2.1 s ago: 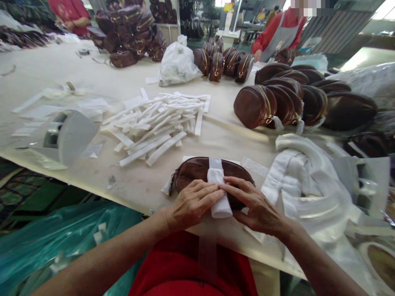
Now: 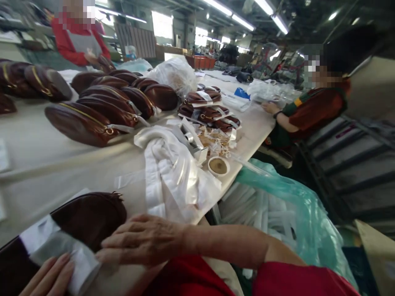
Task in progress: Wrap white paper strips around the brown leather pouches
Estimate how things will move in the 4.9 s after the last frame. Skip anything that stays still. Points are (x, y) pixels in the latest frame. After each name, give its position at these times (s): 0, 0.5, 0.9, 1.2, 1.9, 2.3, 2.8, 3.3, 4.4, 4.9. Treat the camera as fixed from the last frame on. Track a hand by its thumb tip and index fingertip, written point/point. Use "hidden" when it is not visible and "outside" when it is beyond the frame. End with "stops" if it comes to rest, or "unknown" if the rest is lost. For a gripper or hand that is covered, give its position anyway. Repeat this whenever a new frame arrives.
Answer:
brown leather pouch: hidden hidden (56, 258) (47, 261) (40, 264) (37, 265) (32, 265) (40, 258) (46, 258) (45, 259)
long white paper strip: hidden hidden (52, 239) (38, 246) (28, 249) (24, 254) (20, 257) (26, 251) (39, 256) (47, 254)
white foam strip: hidden hidden (245, 217) (114, 291) hidden hidden (65, 259) stops
right hand: (123, 258)/(104, 260) (258, 204)/(263, 202) (239, 214)/(238, 217) (122, 271)/(133, 267) unknown

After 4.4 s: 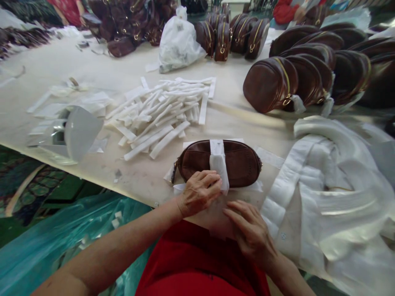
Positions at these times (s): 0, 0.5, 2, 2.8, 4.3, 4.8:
brown leather pouch: (218, 164) (218, 165) (216, 164) (217, 163) (212, 163) (211, 166)
long white paper strip: (217, 160) (217, 162) (216, 160) (215, 151) (223, 162) (222, 164)
left hand: (221, 191)/(223, 184) (221, 192)/(223, 186) (211, 198)/(213, 197) (221, 173)/(222, 158) stops
right hand: (238, 220)/(222, 209) (225, 226)/(215, 225) (220, 154)/(217, 159) (218, 147)/(220, 155) outside outside

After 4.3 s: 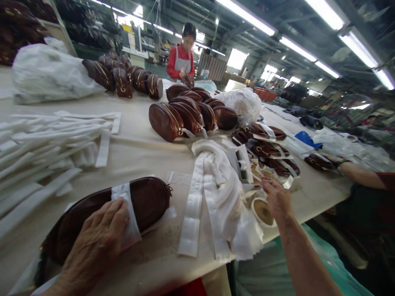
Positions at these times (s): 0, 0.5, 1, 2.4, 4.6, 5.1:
brown leather pouch: (108, 218) (107, 223) (115, 217) (107, 218) hidden (291, 110)
long white paper strip: (125, 210) (125, 211) (112, 209) (106, 210) hidden (294, 100)
right hand: (262, 182)/(261, 182) (258, 200)/(261, 205) (179, 221)/(181, 219) (117, 180)/(117, 181) unknown

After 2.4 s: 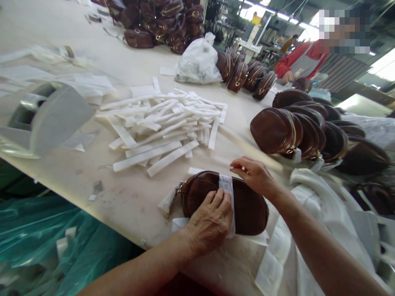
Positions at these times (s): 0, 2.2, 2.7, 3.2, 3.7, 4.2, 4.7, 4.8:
brown leather pouch: (224, 203) hidden hidden outside hidden hidden hidden hidden
brown leather pouch: (275, 132) (275, 132) (275, 132) (275, 132) (278, 131) (272, 150) (245, 200) (243, 200)
long white paper strip: (226, 196) hidden hidden outside hidden hidden hidden hidden

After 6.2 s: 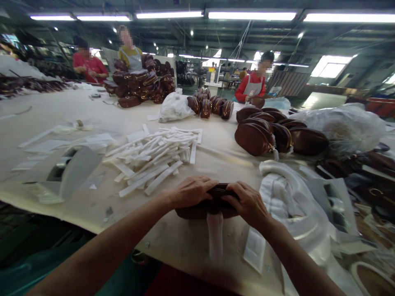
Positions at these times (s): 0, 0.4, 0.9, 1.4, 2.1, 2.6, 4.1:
brown leather pouch: (210, 202) (207, 201) (206, 212) (207, 210) (202, 207) (207, 212) (200, 209)
white foam strip: (193, 152) (193, 152) (193, 152) (193, 152) (215, 172) (211, 196) (206, 198)
left hand: (211, 198)/(219, 186) (214, 212)/(214, 181) (210, 201)/(207, 192) (208, 203)/(205, 193) (200, 202)/(206, 196) (203, 208)/(206, 202) (202, 200)/(208, 196)
right hand: (225, 194)/(227, 194) (221, 194)/(223, 188) (217, 202)/(216, 200) (191, 167)/(193, 157) (236, 180)/(237, 175) (235, 203)/(228, 200) (276, 216)/(272, 218)

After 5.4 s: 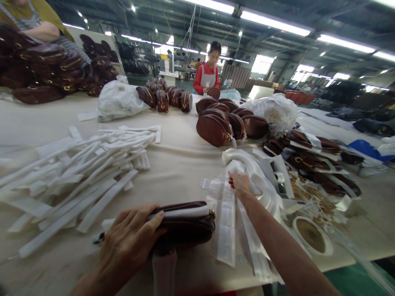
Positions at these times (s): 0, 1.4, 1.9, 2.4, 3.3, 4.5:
brown leather pouch: (164, 229) (166, 234) (163, 239) (182, 239) (176, 226) (175, 229)
white foam strip: (167, 215) (167, 219) (154, 187) (186, 190) hidden hidden
long white paper strip: (228, 218) (165, 202) hidden hidden (179, 184) (177, 199)
left hand: (158, 223)/(163, 216) (164, 227)/(157, 219) (147, 205)/(149, 193) (171, 199)/(168, 193) (177, 198)/(175, 196) (172, 201)/(174, 197)
right hand: (229, 171)/(228, 173) (167, 207)/(160, 206) unknown

